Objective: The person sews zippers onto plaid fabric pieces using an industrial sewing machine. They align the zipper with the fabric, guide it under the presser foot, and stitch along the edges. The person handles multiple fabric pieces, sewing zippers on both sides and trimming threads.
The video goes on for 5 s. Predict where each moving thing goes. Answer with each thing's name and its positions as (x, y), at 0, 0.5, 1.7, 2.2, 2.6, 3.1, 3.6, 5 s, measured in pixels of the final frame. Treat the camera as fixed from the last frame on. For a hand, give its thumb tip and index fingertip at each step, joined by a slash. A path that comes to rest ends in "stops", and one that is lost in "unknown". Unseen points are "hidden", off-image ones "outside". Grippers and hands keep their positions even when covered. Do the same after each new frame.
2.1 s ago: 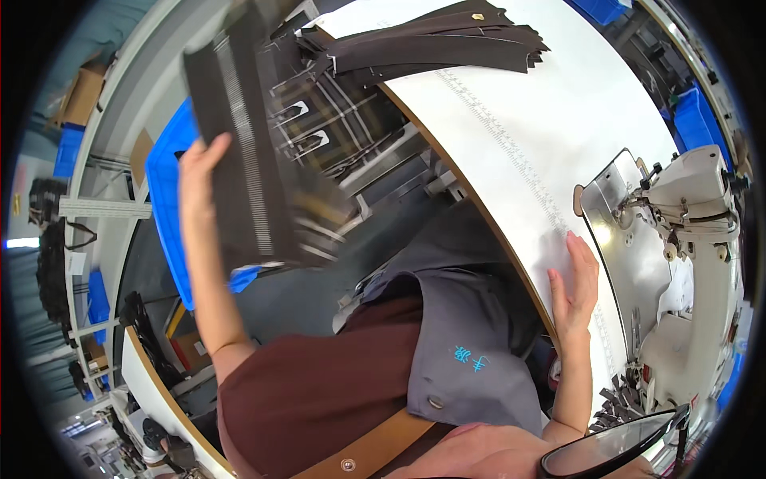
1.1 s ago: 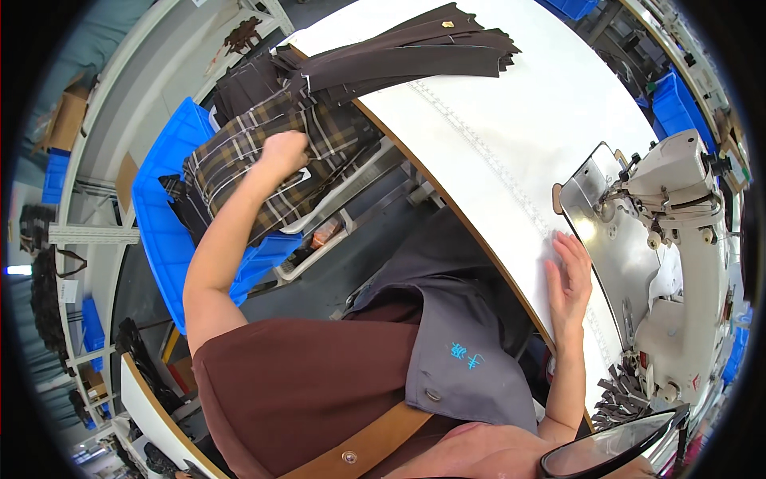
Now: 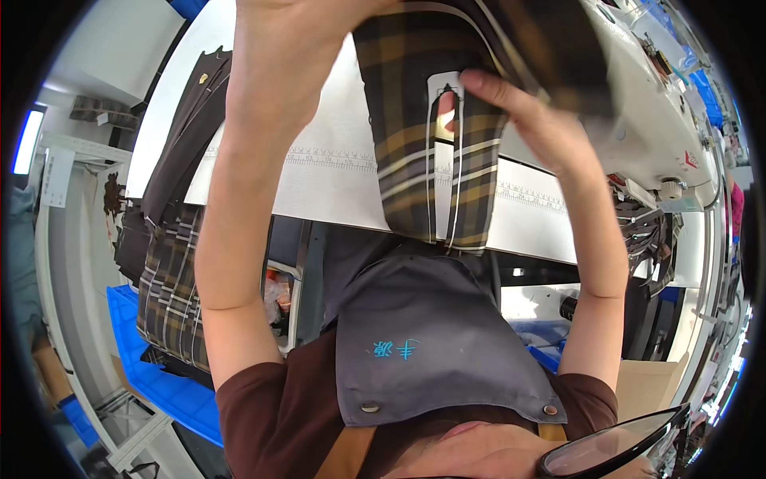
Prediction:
plaid fabric panel with slit: (437, 84) (381, 132) (430, 148) (427, 164) (414, 147) stops
brown metal-toothed zipper: hidden hidden hidden hidden hidden (621, 220) (479, 260) (437, 164)
left hand: outside (352, 62)/(358, 31) (422, 130)/(425, 102) (412, 129)/(418, 101) (404, 115)/(411, 95) (400, 112)/(413, 93) (442, 263)/(434, 261) (437, 174)/(453, 160)
right hand: (471, 82)/(444, 64) (434, 172)/(415, 152) (467, 109)/(472, 106) (477, 122)/(482, 118) (640, 227)/(639, 216) (621, 223)/(624, 209) (518, 253)/(515, 248) (454, 131)/(448, 112)

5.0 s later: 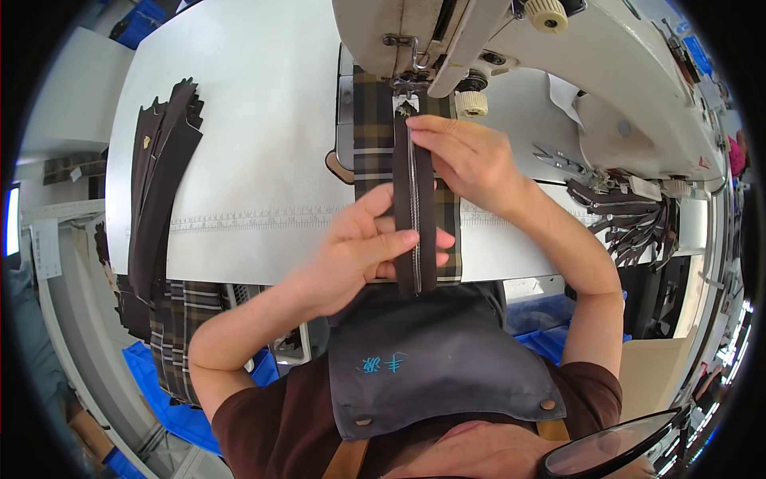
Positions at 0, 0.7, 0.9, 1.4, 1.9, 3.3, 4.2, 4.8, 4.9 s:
plaid fabric panel with slit: (381, 168) (399, 187) (398, 187) (400, 185) (404, 163) (434, 198) stops
dark brown fabric strip: hidden hidden hidden hidden hidden (368, 212) (367, 194) (370, 199) (372, 200)
left hand: (414, 228)/(432, 198) (385, 135)/(390, 121) (383, 137)/(392, 123) (387, 137)/(398, 118) (284, 158)/(285, 135) (356, 148)/(390, 119) (367, 138)/(393, 118) (365, 141)/(400, 119) (363, 143)/(399, 120)
right hand: (430, 152)/(420, 134) (427, 146)/(419, 132) (425, 143)/(416, 131) (430, 141)/(419, 123) (427, 137)/(422, 119) (418, 148)/(415, 125) (416, 149)/(415, 125) stops

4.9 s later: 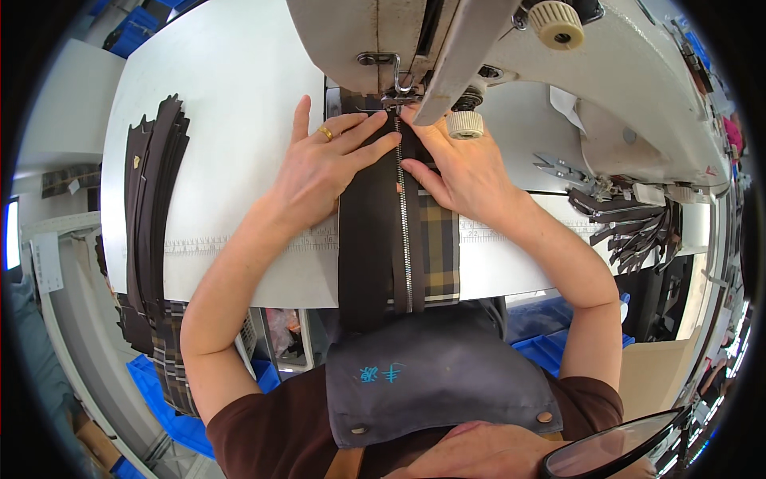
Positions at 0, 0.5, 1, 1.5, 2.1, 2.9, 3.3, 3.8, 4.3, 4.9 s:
plaid fabric panel with slit: (433, 216) (433, 205) (428, 200) (429, 198) (434, 198) stops
left hand: (353, 159)/(390, 133) (346, 150)/(396, 124) (342, 155)/(390, 128) (358, 162)/(391, 126) (342, 151)/(398, 125) (354, 154)/(392, 131) (344, 155)/(395, 132) (341, 160)/(396, 138) (346, 155)/(397, 134) (373, 299)/(387, 270)

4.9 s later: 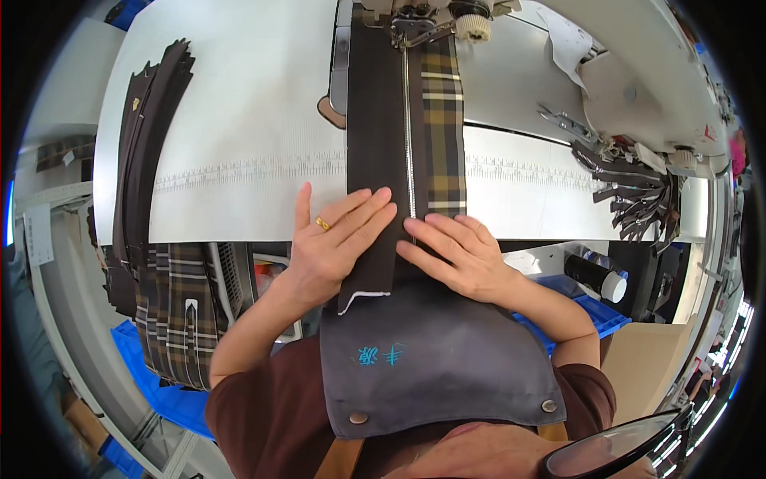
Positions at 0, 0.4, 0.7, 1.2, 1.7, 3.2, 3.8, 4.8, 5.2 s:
plaid fabric panel with slit: (439, 132) (441, 138) (442, 138) (442, 140) (442, 143) (438, 132) (437, 126) (414, 128) (402, 130)
brown metal-toothed zipper: (409, 150) (419, 159) (420, 159) (417, 162) (417, 166) (409, 151) (408, 145) (406, 84) (404, 64)
dark brown fabric strip: (375, 156) (374, 163) (377, 162) (376, 164) (378, 166) (378, 158) (377, 147) (375, 91) (369, 55)
left hand: (369, 238)/(386, 205) (374, 238)/(389, 213) (378, 240)/(394, 216) (374, 243)/(393, 217) (372, 241)/(394, 216) (382, 116)/(387, 91) (382, 110)/(392, 81) (392, 114)/(395, 70) (389, 106)/(397, 68)
right hand: (432, 254)/(414, 245) (434, 251)/(411, 233) (429, 255)/(412, 234) (435, 260)/(427, 254) (430, 264)/(422, 258) (437, 253)/(412, 228) (434, 242)/(409, 213) (422, 167)/(407, 134) (418, 114)/(406, 86)

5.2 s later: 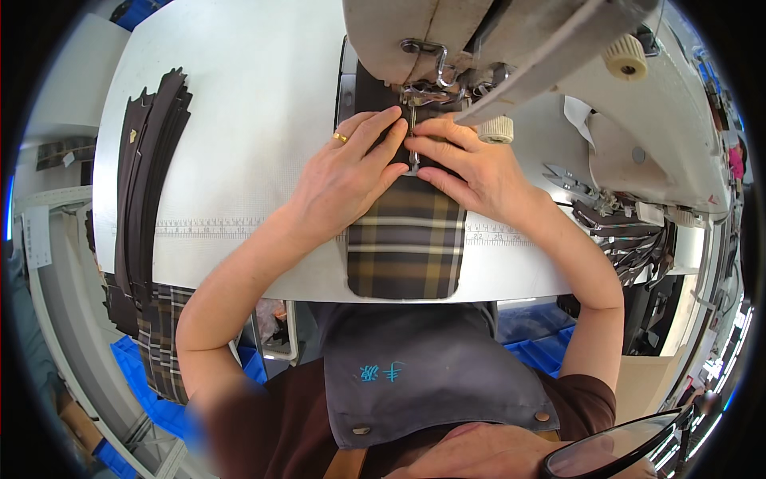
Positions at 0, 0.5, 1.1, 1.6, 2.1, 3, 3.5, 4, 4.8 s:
plaid fabric panel with slit: (407, 192) (405, 163) (405, 167) (405, 166) (402, 175) (402, 155) stops
dark brown fabric strip: (377, 108) (378, 89) (380, 87) (378, 86) (375, 80) (371, 95) (368, 94) (374, 80) (375, 78)
left hand: (394, 164)/(406, 124) (390, 127)/(405, 108) (394, 129)/(404, 111) (392, 125)/(404, 115) (388, 124)/(399, 109) (391, 106)/(393, 101) (391, 106)/(393, 100) (388, 118)/(395, 108) (372, 120)/(396, 110)
right hand: (424, 174)/(414, 145) (443, 144)/(433, 126) (443, 105)/(432, 110) (453, 101)/(441, 110) (410, 128)/(416, 119) (410, 212)/(399, 194) (413, 222)/(401, 198) (411, 224)/(398, 199) (438, 135)/(416, 113)

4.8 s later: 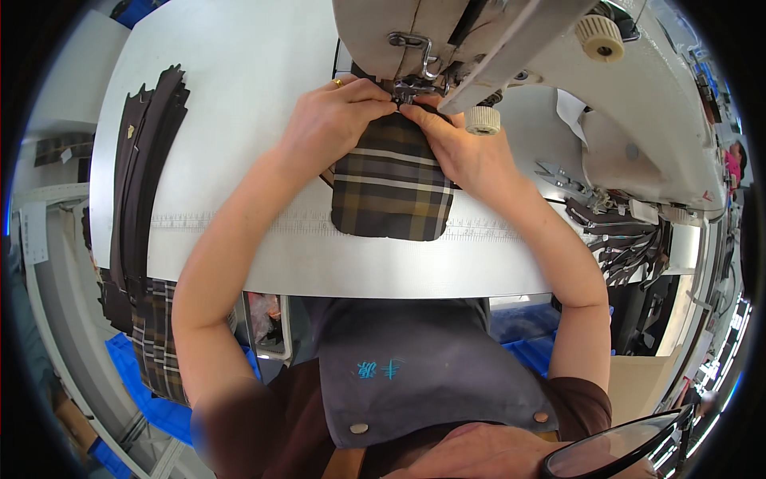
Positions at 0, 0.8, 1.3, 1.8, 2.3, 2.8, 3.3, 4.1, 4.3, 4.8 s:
plaid fabric panel with slit: (395, 153) (393, 147) (393, 139) (388, 143) (377, 144) (381, 137) (331, 77) (386, 201) (378, 198) (373, 201)
brown metal-toothed zipper: hidden hidden hidden hidden hidden hidden (280, 27) (409, 199) (400, 234) (398, 221)
dark brown fabric strip: (369, 74) (364, 70) (371, 79) (373, 85) (358, 84) (368, 89) (266, 56) (443, 203) (434, 231) (424, 224)
left hand: (365, 116)/(389, 106) (366, 109)/(390, 101) (344, 37)/(357, 25) (384, 10)/(379, 6) outside outside (215, 30)/(220, 36) (433, 291)/(446, 225) (423, 232)/(426, 190) (389, 157)/(392, 94)
right hand: (430, 131)/(408, 108) (432, 127)/(408, 108) (430, 125)/(414, 109) (434, 133)/(420, 119) (432, 138)/(426, 128) (429, 179)/(419, 149) (422, 159)/(435, 116) (479, 121)/(474, 99) (430, 130)/(425, 111) (435, 127)/(420, 103)

